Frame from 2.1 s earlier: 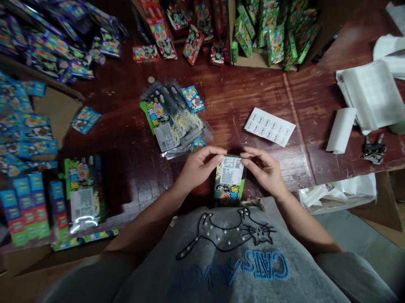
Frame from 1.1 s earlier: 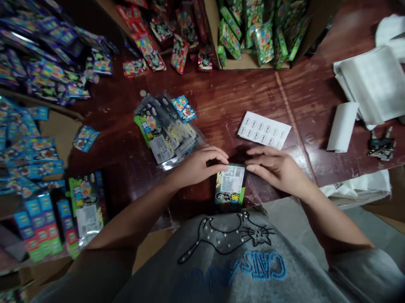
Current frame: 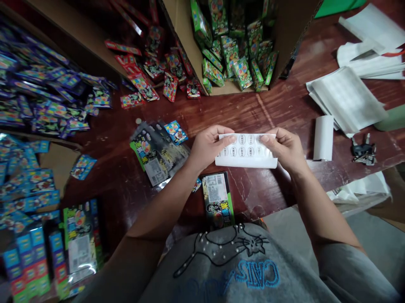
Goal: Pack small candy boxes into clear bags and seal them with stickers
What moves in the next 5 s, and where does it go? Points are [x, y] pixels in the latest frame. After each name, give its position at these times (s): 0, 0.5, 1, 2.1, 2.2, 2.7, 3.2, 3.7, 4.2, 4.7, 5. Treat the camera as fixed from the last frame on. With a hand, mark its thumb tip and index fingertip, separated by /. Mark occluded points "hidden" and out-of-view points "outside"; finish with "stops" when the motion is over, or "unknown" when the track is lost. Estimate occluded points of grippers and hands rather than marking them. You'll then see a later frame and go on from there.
clear bag with green-black printed card: [217, 199] [217, 199] [217, 199] [216, 202] [216, 207] [204, 227] [174, 234] [170, 233] [175, 238] [169, 241] [170, 239]
left hand: [236, 139]/[232, 135] [234, 130]/[223, 145] [235, 132]/[227, 135] [213, 170]/[215, 171] [209, 181]/[213, 183] [203, 201]/[201, 192] [164, 219]/[155, 201] [174, 228]/[161, 210] [163, 222]/[167, 216] [164, 219]/[163, 210] [152, 212]/[160, 210]
right hand: [259, 138]/[262, 140] [258, 136]/[261, 144] [261, 136]/[264, 142] [259, 166]/[260, 160] [240, 182]/[237, 166] [204, 204]/[189, 175] [203, 211]/[198, 171] [175, 216]/[174, 173] [188, 212]/[180, 185] [177, 218]/[176, 178] [185, 217]/[180, 189]

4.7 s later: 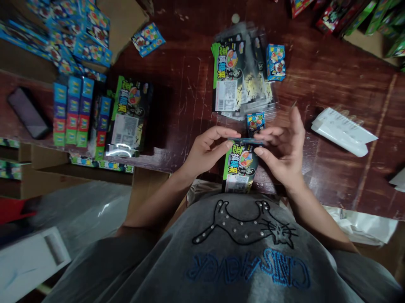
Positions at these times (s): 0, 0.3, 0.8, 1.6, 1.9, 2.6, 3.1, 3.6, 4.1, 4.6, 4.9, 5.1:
clear bag with green-black printed card: [241, 166] [239, 165] [242, 168] [242, 171] [240, 170] [235, 171] [139, 106] [165, 102] [189, 98] stops
clear bag with green-black printed card: [228, 77] [228, 77] [228, 77] [228, 77] [228, 77] [228, 77] [228, 77] [228, 78] [224, 97] [218, 145] [234, 145] [231, 149]
left hand: [234, 144]/[234, 136] [231, 129]/[228, 133] [236, 136]/[228, 143] [240, 159]/[239, 153] [239, 156]/[238, 152] [228, 151]/[232, 149] [170, 133]/[137, 95] [206, 94]/[194, 67] [218, 88]/[227, 82] [231, 153]/[230, 134] [229, 136]/[232, 141] [232, 142]/[217, 127]
right hand: [258, 150]/[297, 106] [255, 155]/[290, 121] [259, 150]/[291, 109] [264, 158]/[282, 128] [258, 162]/[262, 129] [239, 153]/[240, 146] [134, 83]/[147, 74] [230, 86]/[253, 71] [230, 82]/[230, 44] [233, 127]/[238, 134] [236, 130]/[244, 125] [238, 134]/[242, 136]

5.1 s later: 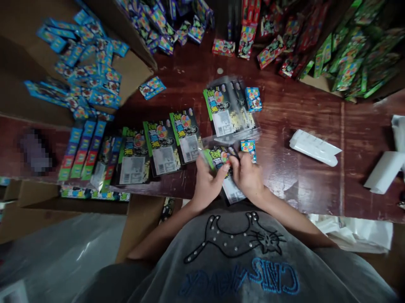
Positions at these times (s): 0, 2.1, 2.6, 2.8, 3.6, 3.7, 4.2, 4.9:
clear bag with green-black printed card: [225, 171] hidden [199, 148] stops
small blue candy box: [249, 151] [249, 151] [249, 151] [249, 151] [249, 151] [249, 154] [253, 167] [252, 169]
small purple candy box: hidden [286, 151] [304, 177] [313, 179] [325, 184] [321, 186] [269, 182] [271, 175]
small purple candy box: hidden [271, 166] [285, 168] [298, 180] [299, 170] stops
left hand: [226, 165]/[212, 152] [277, 170]/[277, 161] [284, 171]/[291, 159] [290, 180]/[296, 184] [234, 155]/[254, 145] [236, 155]/[256, 146] [256, 184]/[250, 152] [248, 159]/[249, 146]
right hand: [230, 158]/[234, 158] [275, 188]/[304, 142] [289, 188]/[307, 160] [299, 186]/[312, 165] [303, 193]/[324, 167] [303, 193]/[322, 167] [258, 191]/[271, 168] [267, 182]/[280, 158]

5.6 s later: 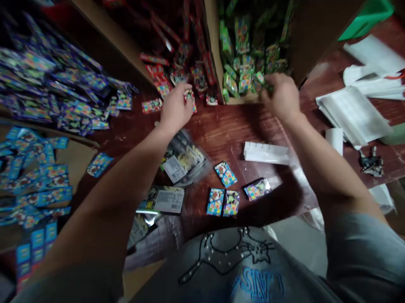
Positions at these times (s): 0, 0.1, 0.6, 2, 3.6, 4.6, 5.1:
clear bag with green-black printed card: [161, 199] [161, 199] [161, 199] [161, 199] [161, 199] [180, 224] [185, 232]
small blue candy box: [215, 202] [215, 202] [215, 202] [215, 202] [215, 202] [211, 206] [206, 235]
small red candy box: [190, 99] [199, 117] [246, 217] [241, 210] stops
small green candy box: [263, 82] [262, 106] [262, 207] stops
small red candy box: hidden hidden hidden [245, 169] [261, 168] stops
small green candy box: hidden hidden hidden [293, 187] hidden [283, 176] [283, 176]
left hand: [195, 101]/[193, 88] [202, 117]/[201, 107] [250, 213]/[253, 205] [250, 155]/[246, 150] [264, 177]/[265, 151] [198, 241]/[184, 207] [203, 243]/[189, 213]
right hand: [264, 90]/[268, 84] [269, 118]/[266, 111] [277, 213]/[265, 211] [276, 160]/[290, 177] unknown

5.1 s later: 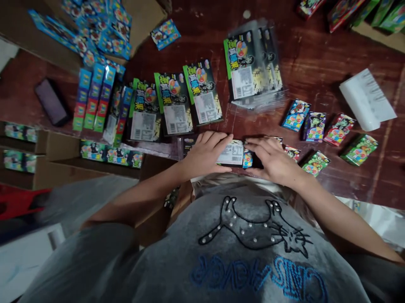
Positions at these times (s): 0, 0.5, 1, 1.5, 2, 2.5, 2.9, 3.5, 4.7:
clear bag with green-black printed card: [216, 151] [228, 150] [232, 152] [235, 149] [244, 150] [249, 154] [253, 149] [252, 151] [286, 134]
small red candy box: [291, 154] [291, 154] [291, 154] [291, 154] [291, 154] [273, 161] [268, 153] hidden hidden
small green candy box: [315, 163] [315, 163] [315, 163] [315, 163] [315, 163] [315, 163] [308, 167] [275, 157] hidden
left hand: [229, 169]/[232, 135] [236, 169]/[241, 136] [238, 171]/[244, 138] [241, 168]/[245, 136] [246, 169]/[254, 137] [249, 173]/[260, 140] [251, 168]/[259, 136] [252, 170]/[262, 138] [271, 116]/[273, 117]
right hand: [245, 170]/[242, 145] [266, 168]/[264, 144] [267, 170]/[260, 150] [268, 166]/[267, 145] [281, 173]/[301, 137] [274, 174]/[272, 153] [282, 183]/[309, 141] [276, 172]/[273, 149] [288, 132]/[288, 125]

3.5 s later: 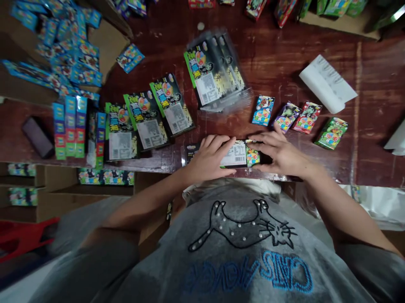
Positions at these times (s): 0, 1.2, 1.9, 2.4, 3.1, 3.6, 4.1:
white sticker sheet: [327, 83] [327, 83] [327, 83] [318, 87] [267, 85] [272, 78] [272, 78]
clear bag with green-black printed card: [218, 154] [236, 146] [250, 145] [254, 148] [251, 145] [249, 143] [247, 144]
left hand: [233, 170]/[236, 139] [231, 116]/[237, 117] [253, 121]/[251, 124] [258, 123]/[253, 125] [250, 122]/[251, 119] [246, 123]/[249, 122] [247, 126]/[249, 124]
right hand: [253, 169]/[246, 147] [252, 129]/[252, 122] [266, 121]/[265, 127] [334, 72]/[335, 68] [277, 70]/[275, 76] [267, 102]/[253, 71] [255, 124]/[253, 89]

